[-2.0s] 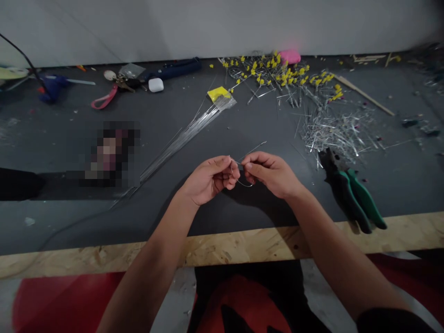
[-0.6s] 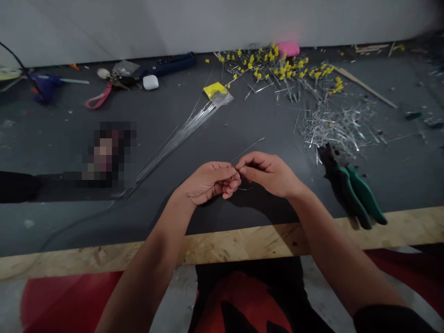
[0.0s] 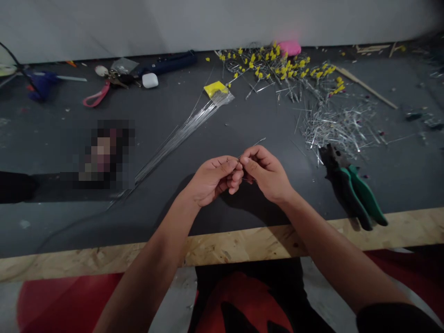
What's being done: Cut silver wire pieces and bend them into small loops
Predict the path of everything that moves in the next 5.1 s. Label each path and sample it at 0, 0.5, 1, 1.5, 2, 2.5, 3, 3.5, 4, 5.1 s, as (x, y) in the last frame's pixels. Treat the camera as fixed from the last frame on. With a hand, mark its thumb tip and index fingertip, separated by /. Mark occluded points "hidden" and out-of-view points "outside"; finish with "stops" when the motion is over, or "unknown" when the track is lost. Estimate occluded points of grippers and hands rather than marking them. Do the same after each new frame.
thin curved silver wire: (239, 165) (240, 162) (242, 160) (246, 153) (246, 152) (242, 146) (244, 149) (241, 153) (243, 165) (242, 163)
left hand: (242, 164)/(240, 171) (240, 163)/(242, 167) (241, 161)/(242, 163) (243, 166)/(243, 166) (247, 171)/(243, 170) (240, 161)/(238, 160) (244, 169)/(243, 167) (246, 173)/(244, 172) (251, 181)/(247, 183) (243, 167)/(241, 166)
right hand: (242, 159)/(243, 163) (243, 157)/(243, 159) (243, 155)/(243, 156) (251, 149)/(253, 149) (251, 150)/(252, 151) (248, 156)/(249, 154) (247, 156)/(249, 153) (247, 158)/(246, 157) (246, 157)/(235, 154) (245, 154)/(244, 157)

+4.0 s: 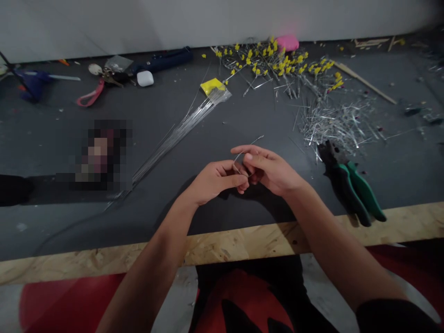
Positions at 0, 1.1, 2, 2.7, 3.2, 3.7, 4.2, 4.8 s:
left hand: (249, 179)/(245, 182) (240, 165)/(239, 164) (243, 170)/(241, 169) (243, 164)/(246, 163) stops
right hand: (243, 155)/(233, 153) (242, 153)/(242, 155) (243, 158)/(248, 162) (242, 156)/(242, 158) (242, 153)/(242, 156) (242, 153)/(243, 158) (243, 150)/(246, 157) (243, 150)/(246, 156)

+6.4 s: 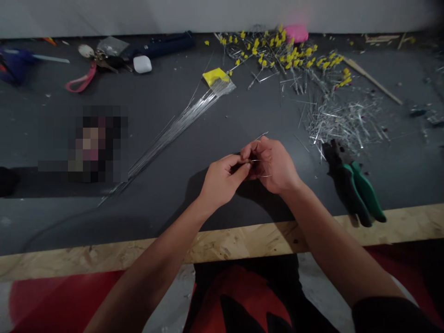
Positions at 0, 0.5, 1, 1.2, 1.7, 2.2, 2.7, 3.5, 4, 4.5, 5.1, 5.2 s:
thin curved silver wire: (255, 164) (256, 161) (256, 155) (255, 155) (247, 151) (249, 151) (253, 159) (235, 144) (237, 143) stops
left hand: (248, 167)/(250, 167) (248, 168)/(252, 170) (248, 169)/(253, 171) (248, 169)/(253, 172) (236, 156)/(239, 157) (241, 157)/(243, 157) (248, 163)/(247, 164) (231, 150)/(229, 151) (230, 148)/(231, 146) stops
right hand: (259, 137)/(248, 157) (259, 136)/(254, 161) (259, 132)/(253, 159) (257, 134)/(253, 158) (254, 143)/(251, 147) (259, 138)/(251, 143) (246, 153)/(246, 148) (244, 150)/(238, 144) (240, 151)/(239, 149) (243, 148)/(242, 151) (248, 142)/(239, 154) (250, 139)/(240, 156)

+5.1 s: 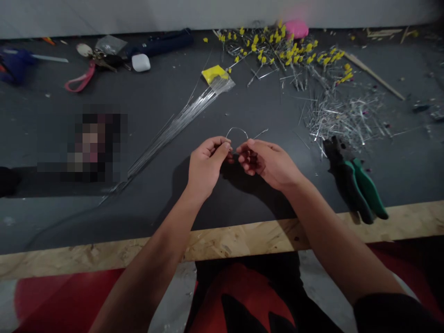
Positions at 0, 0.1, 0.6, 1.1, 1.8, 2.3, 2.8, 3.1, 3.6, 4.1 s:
thin curved silver wire: (237, 139) (239, 140) (240, 151) (244, 162) (246, 164) (244, 159) (241, 149) (250, 156) (246, 155) (248, 149)
left hand: (229, 145)/(230, 143) (230, 146)/(233, 144) (233, 152)/(241, 152) (234, 159)/(246, 163) (238, 159)/(248, 164) (239, 152)/(244, 154) (235, 149)/(237, 148) (248, 157)/(249, 155) (250, 159)/(248, 159) (241, 151)/(241, 153)
right hand: (248, 140)/(239, 152) (249, 137)/(240, 153) (249, 147)/(245, 157) (249, 163)/(247, 167) (250, 163)/(250, 167) (249, 153)/(248, 155) (243, 156)/(241, 145) (251, 141)/(241, 142) (249, 143)/(246, 153) (261, 127)/(244, 150)

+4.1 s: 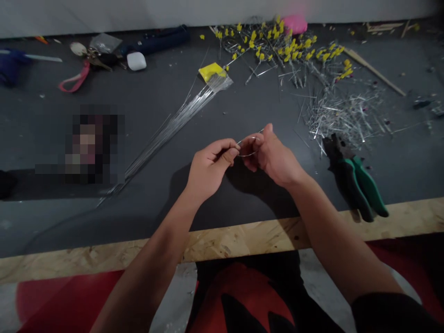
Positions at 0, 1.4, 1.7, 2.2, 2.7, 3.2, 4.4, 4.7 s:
thin curved silver wire: (246, 148) (243, 166) (240, 164) (222, 157) (220, 158) (219, 155) (223, 138) (232, 135)
left hand: (239, 151)/(239, 153) (244, 159)/(251, 160) (241, 154)/(247, 156) (233, 146)/(230, 147) (231, 146)/(229, 151) (231, 144)/(229, 147) (215, 130)/(217, 132) (222, 136)/(224, 136)
right hand: (259, 126)/(242, 149) (237, 166)/(240, 169) (242, 160)/(243, 168) (234, 159)/(235, 164) (243, 160)/(236, 159) (239, 163)/(237, 161) (233, 149)/(226, 147) (235, 147)/(243, 143)

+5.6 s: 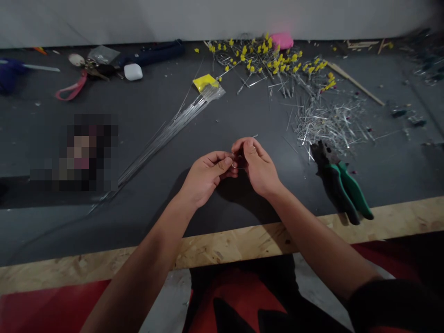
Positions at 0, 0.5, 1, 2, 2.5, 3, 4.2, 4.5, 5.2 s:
right hand: (247, 138)/(235, 152) (250, 136)/(237, 150) (249, 139)/(235, 153) (247, 140)/(234, 153) (242, 143)/(230, 154) (235, 146)/(232, 155) (236, 146)/(235, 155) (236, 146)/(235, 155) (239, 143)/(231, 149)

